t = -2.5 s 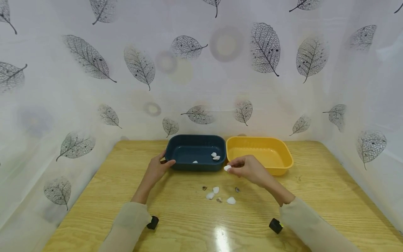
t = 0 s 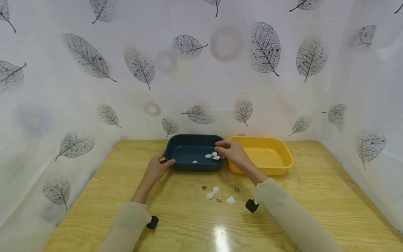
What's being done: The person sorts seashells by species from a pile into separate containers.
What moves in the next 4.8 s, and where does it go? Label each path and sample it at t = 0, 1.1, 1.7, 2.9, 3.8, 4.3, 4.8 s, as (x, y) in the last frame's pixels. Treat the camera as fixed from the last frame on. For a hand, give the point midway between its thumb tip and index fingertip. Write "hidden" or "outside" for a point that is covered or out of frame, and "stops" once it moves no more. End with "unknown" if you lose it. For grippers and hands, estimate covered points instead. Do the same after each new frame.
white seashell: (231, 200) (231, 200) (231, 200) (231, 200) (232, 202) (232, 199) (229, 187)
right hand: (214, 147) (230, 173) (233, 188) (231, 202) (232, 204) (232, 202) (229, 188)

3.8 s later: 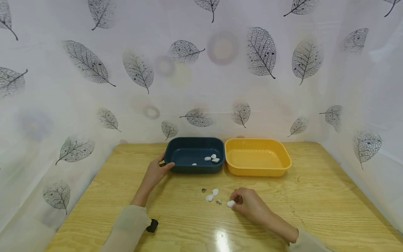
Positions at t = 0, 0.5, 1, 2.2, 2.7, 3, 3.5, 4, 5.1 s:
white seashell: (231, 204) (231, 200) (228, 188) (211, 155) (206, 151) (204, 149) (199, 163) stops
right hand: (231, 206) (231, 204) (228, 190) (211, 157) (206, 151) (205, 149) (203, 146) (209, 149) (218, 173)

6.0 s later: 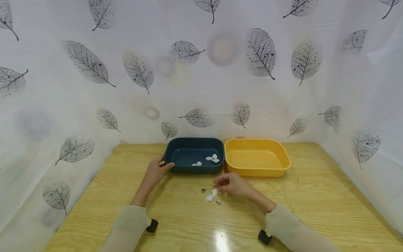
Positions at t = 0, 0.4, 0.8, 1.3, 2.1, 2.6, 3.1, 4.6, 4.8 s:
white seashell: (215, 192) (215, 192) (214, 192) (214, 190) (214, 182) (210, 164) (207, 153) (193, 150) (193, 150)
right hand: (215, 188) (213, 191) (214, 193) (215, 192) (214, 184) (210, 167) (207, 155) (207, 144) (208, 145)

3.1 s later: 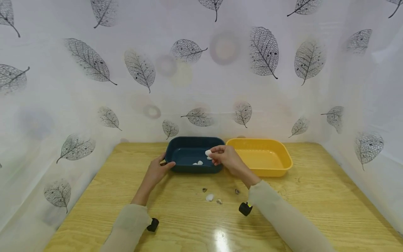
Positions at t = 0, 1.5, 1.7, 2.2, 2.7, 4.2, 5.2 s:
white seashell: (208, 153) (195, 150) stops
right hand: (208, 154) (208, 144) (210, 145) (213, 153) (216, 163) (213, 188) (209, 197)

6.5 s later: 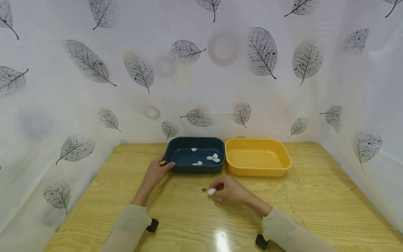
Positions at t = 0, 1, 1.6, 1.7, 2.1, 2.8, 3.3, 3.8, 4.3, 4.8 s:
white seashell: (212, 191) (209, 171) (207, 158) (206, 156) (205, 152) (202, 146) (195, 157) stops
right hand: (211, 194) (208, 172) (206, 158) (206, 156) (204, 152) (201, 147) (204, 144) (208, 144) (216, 144) (234, 146)

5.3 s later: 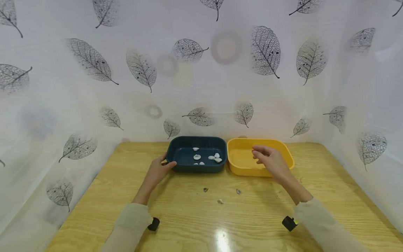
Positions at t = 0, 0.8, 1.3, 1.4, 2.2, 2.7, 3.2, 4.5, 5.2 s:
left hand: (170, 157) (170, 157) (170, 157) (170, 157) (169, 157) (171, 158) (192, 171) (206, 189) (206, 191)
right hand: (253, 149) (285, 152) (291, 157) (290, 158) stops

